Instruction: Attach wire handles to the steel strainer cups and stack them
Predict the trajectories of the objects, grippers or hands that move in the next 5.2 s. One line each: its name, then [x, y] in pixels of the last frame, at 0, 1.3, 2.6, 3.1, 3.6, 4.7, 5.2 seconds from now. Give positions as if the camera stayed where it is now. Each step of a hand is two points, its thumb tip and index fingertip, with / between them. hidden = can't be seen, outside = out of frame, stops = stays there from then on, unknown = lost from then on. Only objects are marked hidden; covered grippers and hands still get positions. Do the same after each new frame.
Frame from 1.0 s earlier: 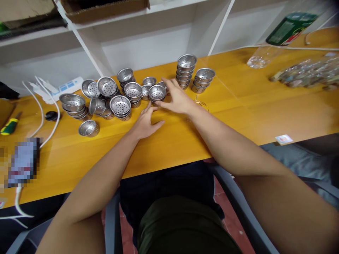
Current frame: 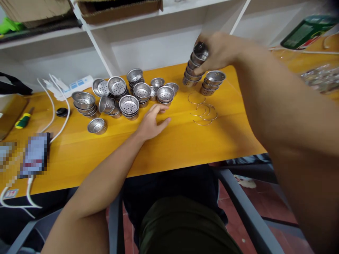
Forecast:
short stack of steel strainer cups: [200, 54] [172, 106] [177, 112] [189, 63] [188, 73] [189, 78] [189, 78]
steel strainer cup: [189, 80] [159, 119] [158, 139] [161, 137] [162, 137] [161, 123] hidden
steel strainer cup: hidden hidden [163, 125] [165, 125] [166, 125] [165, 113] [164, 112]
left hand: [169, 118]/[167, 109] [172, 122]/[163, 111] [174, 129]/[171, 119] [176, 132]/[172, 115] [177, 131]/[173, 115] [177, 128]/[166, 106] [174, 124]/[166, 110]
right hand: [194, 76]/[193, 52] [157, 109]/[158, 102] [171, 131]/[159, 110] [184, 80]/[188, 55] [177, 76]/[187, 65] [181, 81]/[180, 63] [154, 119]/[157, 110]

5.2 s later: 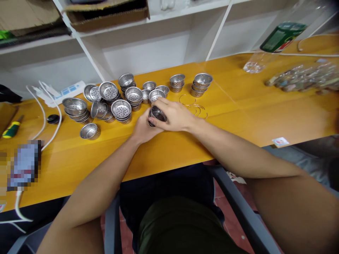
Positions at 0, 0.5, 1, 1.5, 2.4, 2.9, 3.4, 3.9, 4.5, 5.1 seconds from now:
steel strainer cup: hidden hidden hidden [150, 120] [150, 120] [153, 114] [149, 109] stops
steel strainer cup: [157, 115] [162, 116] [166, 113] [179, 95] [174, 109] [174, 109] [174, 109] [174, 109] [174, 109] hidden
steel strainer cup: hidden hidden [157, 120] [158, 110] [162, 114] [181, 97] [179, 99] stops
thin wire handle: hidden hidden hidden hidden hidden hidden hidden [188, 109] [189, 93] [157, 101]
left hand: [167, 126]/[159, 113] [172, 129]/[162, 117] [170, 131]/[159, 113] [165, 122]/[156, 105] [164, 126]/[158, 105] [163, 125]/[149, 100] [160, 119]/[143, 98] [156, 120]/[146, 100] [161, 120]/[146, 104] [159, 121]/[146, 103]
right hand: [147, 122]/[151, 112] [154, 122]/[152, 113] [157, 126]/[154, 110] [166, 106]/[165, 91] [163, 127]/[149, 106] [175, 102]/[174, 87] [176, 101]/[174, 90] [193, 115]/[194, 118] [185, 97]/[188, 95] [155, 105]/[153, 106]

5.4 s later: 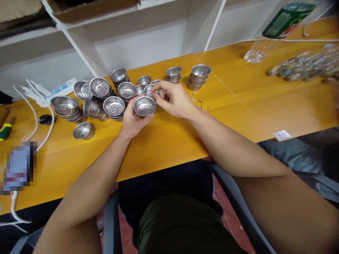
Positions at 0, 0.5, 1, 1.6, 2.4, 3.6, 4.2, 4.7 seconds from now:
steel strainer cup: [144, 107] [144, 109] [142, 107] [145, 109] [145, 113] [143, 112] [139, 111] [151, 83]
thin wire handle: [151, 94] [149, 99] [148, 101] [150, 101] [148, 108] [149, 112] [149, 109] hidden
left hand: [154, 119]/[142, 99] [155, 121]/[142, 101] [153, 119]/[141, 100] [157, 120]/[147, 100] [162, 121]/[150, 107] [159, 120]/[148, 106] [156, 117]/[143, 101] [162, 118]/[149, 115]
right hand: [148, 97]/[149, 96] [148, 102]/[148, 102] [148, 104]/[147, 104] [152, 103]/[149, 103] [148, 108]/[147, 109] [146, 119]/[152, 113] [149, 117]/[148, 110] [150, 96]/[157, 92]

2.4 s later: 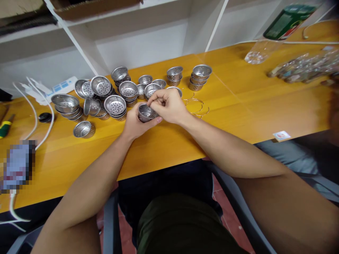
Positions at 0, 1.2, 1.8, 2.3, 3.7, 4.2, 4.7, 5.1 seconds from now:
steel strainer cup: [147, 111] [144, 111] [140, 109] [152, 82] [130, 110] stops
steel strainer cup: hidden hidden hidden hidden [167, 117] [165, 118] [157, 114] [155, 113]
steel strainer cup: [176, 91] [176, 91] [176, 91] [176, 91] [162, 106] [174, 99] [169, 102] [169, 102]
left hand: [163, 121]/[151, 107] [160, 120]/[149, 105] [157, 116]/[144, 100] [163, 117]/[150, 114] [167, 126]/[155, 104] [167, 128]/[163, 111] [163, 122]/[156, 104] [163, 122]/[154, 104]
right hand: [149, 107]/[148, 108] [147, 118]/[153, 112] [150, 115]/[149, 109] [152, 95]/[158, 91] [162, 120]/[159, 99] [173, 109]/[172, 98] [197, 101]/[195, 102] [195, 106]/[197, 104]

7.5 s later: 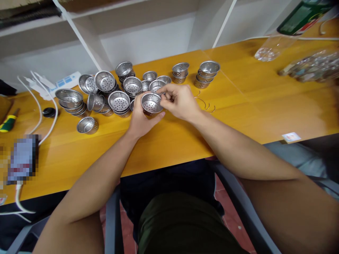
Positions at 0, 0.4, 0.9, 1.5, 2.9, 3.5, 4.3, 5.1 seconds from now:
steel strainer cup: [177, 98] [177, 98] [177, 98] [177, 98] [177, 98] [177, 98] [176, 102] [167, 118]
thin wire handle: [158, 97] [157, 100] [161, 106] [159, 106] hidden hidden hidden hidden
left hand: [165, 116]/[150, 94] [167, 119]/[154, 95] [163, 116]/[156, 98] [164, 117]/[154, 95] [177, 140]/[173, 139] [175, 137]/[166, 140] [168, 122]/[164, 105] [172, 131]/[168, 110]
right hand: [155, 102]/[155, 97] [155, 104]/[153, 99] [164, 114]/[164, 108] [156, 113]/[162, 109] [153, 118]/[148, 99] [157, 110]/[154, 104] [175, 113]/[173, 97] [187, 100]/[185, 101]

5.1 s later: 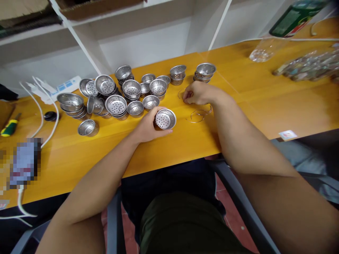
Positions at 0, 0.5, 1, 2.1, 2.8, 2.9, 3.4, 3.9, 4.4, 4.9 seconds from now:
steel strainer cup: [165, 119] [166, 121] [160, 113] [154, 110] [153, 110] [153, 111] [154, 112] [153, 111] [153, 111] [149, 107]
thin wire handle: [182, 96] [182, 96] [181, 97] [160, 99] [157, 103] [157, 103] [160, 107] [159, 111] [159, 111] [155, 108]
left hand: [172, 132]/[166, 111] [172, 133]/[167, 112] [170, 127]/[161, 105] [166, 123]/[155, 100] [169, 122]/[153, 101] [169, 120]/[153, 103] [168, 120]/[155, 105] [168, 120]/[155, 103] [168, 121]/[155, 103] [166, 117]/[148, 97]
right hand: [186, 101]/[184, 102] [189, 103]/[190, 103] [180, 101]/[185, 102] [156, 103]/[160, 101] [153, 106]/[155, 102] [154, 107]/[155, 104] [154, 105]/[156, 106] [158, 122]/[162, 112] [157, 122]/[161, 114] [157, 115]/[157, 115]

